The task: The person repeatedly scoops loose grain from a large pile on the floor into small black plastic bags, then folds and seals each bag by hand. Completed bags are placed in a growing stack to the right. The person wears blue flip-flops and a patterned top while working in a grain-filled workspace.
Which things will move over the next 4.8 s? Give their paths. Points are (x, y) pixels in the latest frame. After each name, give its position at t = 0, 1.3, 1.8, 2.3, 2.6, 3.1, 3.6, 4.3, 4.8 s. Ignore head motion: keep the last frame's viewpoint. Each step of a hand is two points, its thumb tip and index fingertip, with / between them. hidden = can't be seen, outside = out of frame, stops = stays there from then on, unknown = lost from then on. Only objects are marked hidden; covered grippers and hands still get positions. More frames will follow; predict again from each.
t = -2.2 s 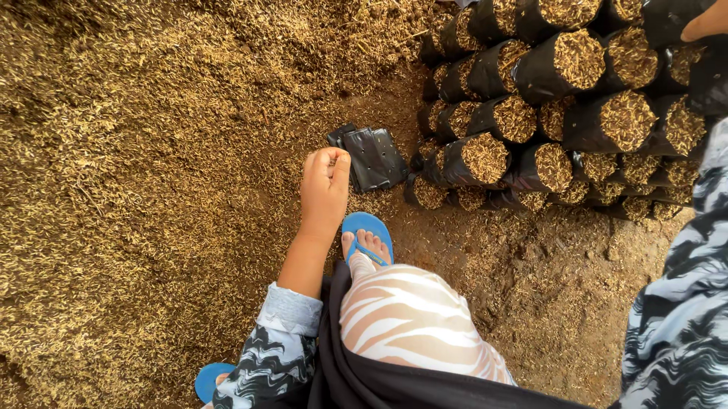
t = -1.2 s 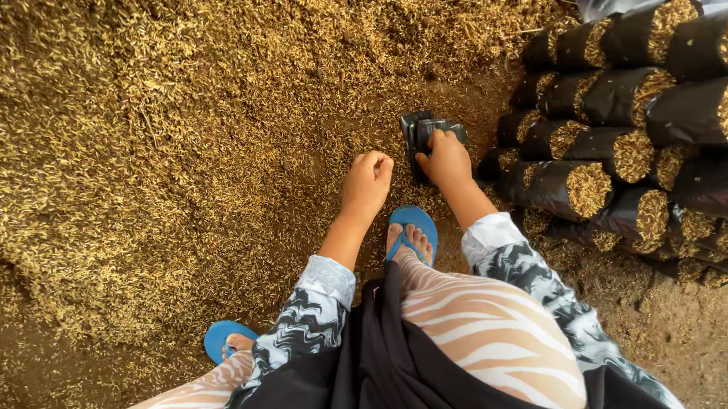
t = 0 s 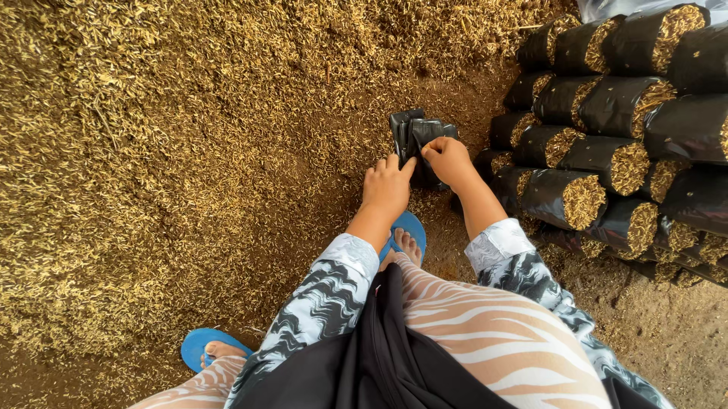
small black plastic bag: (430, 143) (297, 171) (281, 168) (275, 163) (279, 163) (292, 172) (290, 167) (292, 177) (296, 170)
left hand: (403, 179)/(414, 157) (289, 167)/(290, 171) (299, 184)/(281, 182) (280, 171)/(282, 187) (281, 170)/(283, 190) (288, 182)/(290, 186) (293, 185)/(289, 189) (285, 175)/(276, 173) (289, 182)/(272, 178)
right hand: (425, 151)/(428, 151) (302, 172)/(307, 167) (298, 170)/(308, 167) (297, 171)/(307, 171) (303, 172)/(311, 180) (312, 157)/(322, 167) (315, 166)/(319, 163) (308, 170)/(320, 150) (324, 164)/(328, 138)

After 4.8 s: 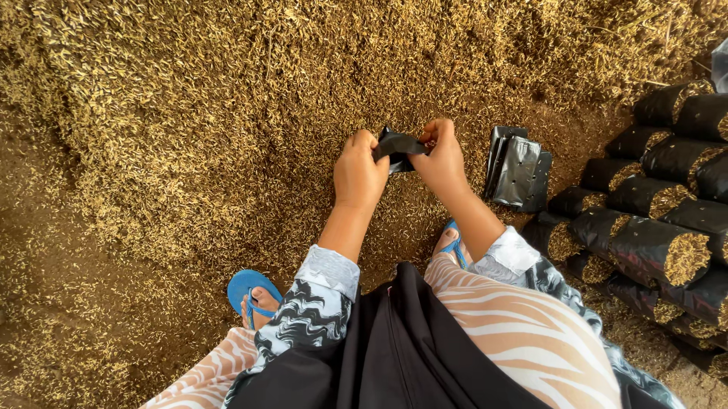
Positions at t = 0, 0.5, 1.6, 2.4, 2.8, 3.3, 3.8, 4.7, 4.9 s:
small black plastic bag: (398, 149) (403, 161) (386, 154) (395, 156) (394, 145) (404, 161) (410, 144) (389, 159) (380, 159)
left hand: (384, 158)/(373, 149) (381, 156)/(382, 128) (358, 149)/(357, 142) (368, 151)/(365, 145) (362, 146)/(361, 144) (383, 155)/(380, 150) (370, 167)/(378, 159) (370, 161)/(364, 149) (388, 169)/(364, 146)
right hand: (415, 154)/(429, 132) (419, 153)/(424, 133) (405, 157)/(413, 151) (426, 130)/(427, 140) (402, 175)/(413, 166) (415, 138)/(405, 150) (409, 143)/(405, 152) (420, 137)/(382, 141) (407, 136)/(376, 144)

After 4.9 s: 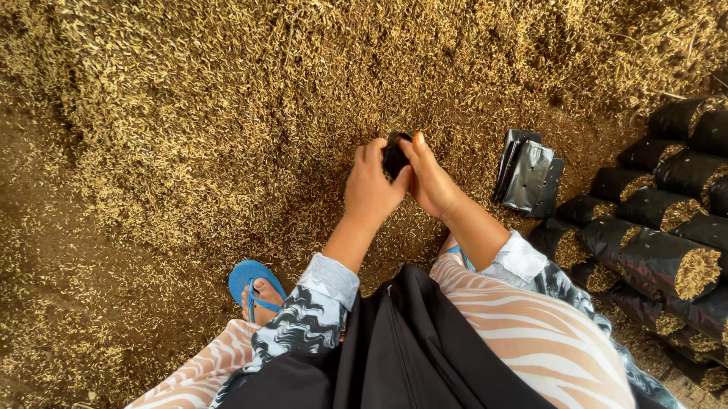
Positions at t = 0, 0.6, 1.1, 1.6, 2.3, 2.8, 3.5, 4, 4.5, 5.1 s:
small black plastic bag: (396, 157) (377, 180) (374, 184) (387, 160) (387, 158) (390, 155) (391, 156) (387, 156) (379, 156) (381, 153)
left hand: (403, 167)/(381, 142) (354, 175)/(349, 175) (352, 171)/(348, 173) (366, 147)/(363, 149) (371, 145)/(368, 145) (367, 152)/(363, 151) (370, 152)/(364, 154) (376, 158)/(355, 149) (376, 163)/(358, 144) (370, 165)/(354, 145)
right hand: (426, 135)/(392, 141) (367, 135)/(361, 116) (379, 121)/(380, 97) (410, 105)/(411, 94) (397, 143)/(404, 125) (409, 130)/(418, 121) (421, 42)/outside (423, 95)/(425, 73) (381, 152)/(383, 136) (414, 138)/(429, 114)

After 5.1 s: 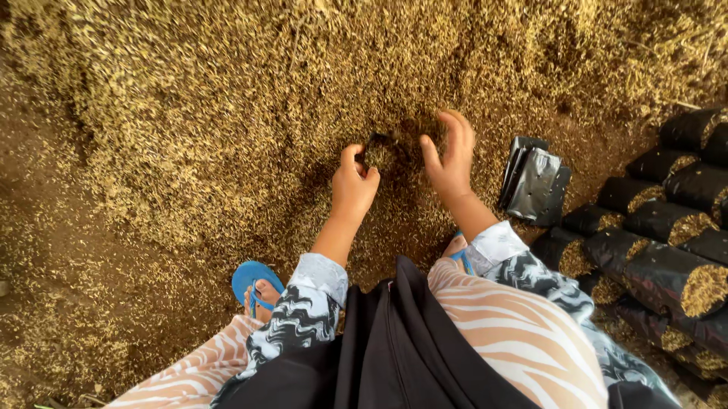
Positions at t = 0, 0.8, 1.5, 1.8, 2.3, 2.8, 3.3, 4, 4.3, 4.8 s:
left hand: (374, 167)/(359, 147) (374, 167)/(362, 150) (367, 159)/(365, 154) (377, 150)/(372, 152) (379, 155)/(372, 153) (383, 144)/(371, 143) (376, 169)/(363, 163) (374, 141)/(365, 141) (376, 156)/(368, 167) (369, 163)/(364, 169)
right hand: (419, 142)/(435, 117) (419, 134)/(423, 119) (391, 166)/(388, 151) (396, 188)/(384, 155) (399, 182)/(387, 163) (406, 162)/(418, 154) (411, 167)/(407, 153) (389, 180)/(382, 139) (400, 173)/(397, 161) (434, 152)/(459, 125)

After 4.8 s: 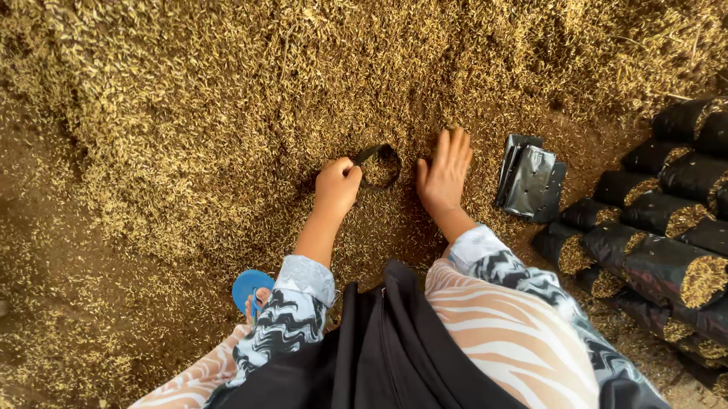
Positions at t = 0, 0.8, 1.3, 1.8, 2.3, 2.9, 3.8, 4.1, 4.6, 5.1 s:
left hand: (358, 169)/(354, 175) (359, 169)/(358, 171) (365, 171)/(360, 174) (364, 172)/(360, 175) (363, 172)/(357, 177) (372, 176)/(362, 189) (364, 174)/(359, 182) (365, 177)/(358, 185) (364, 177)/(360, 173) (364, 176)/(357, 173)
right hand: (421, 156)/(444, 128) (554, 51)/(561, 28) (482, 69)/(488, 70) (496, 59)/(512, 34) (397, 98)/(400, 74) (410, 119)/(409, 112) (391, 197)/(369, 166) (399, 185)/(378, 161) (401, 135)/(399, 106) (392, 141)/(388, 123)

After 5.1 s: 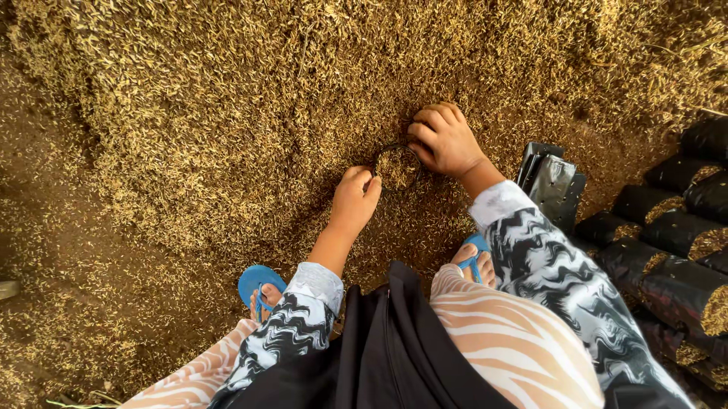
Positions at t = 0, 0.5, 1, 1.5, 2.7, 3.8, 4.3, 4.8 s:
left hand: (379, 178)/(372, 175) (386, 175)/(371, 188) (378, 175)/(375, 173) (379, 175)/(375, 176) (382, 171)/(372, 177) (385, 158)/(381, 149) (383, 167)/(374, 168) (378, 176)/(372, 180)
right hand: (411, 145)/(408, 126) (422, 135)/(429, 127) (401, 173)/(396, 158) (390, 208)/(391, 169) (428, 145)/(428, 150) (403, 158)/(404, 141) (409, 174)/(409, 148) (393, 213)/(387, 171)

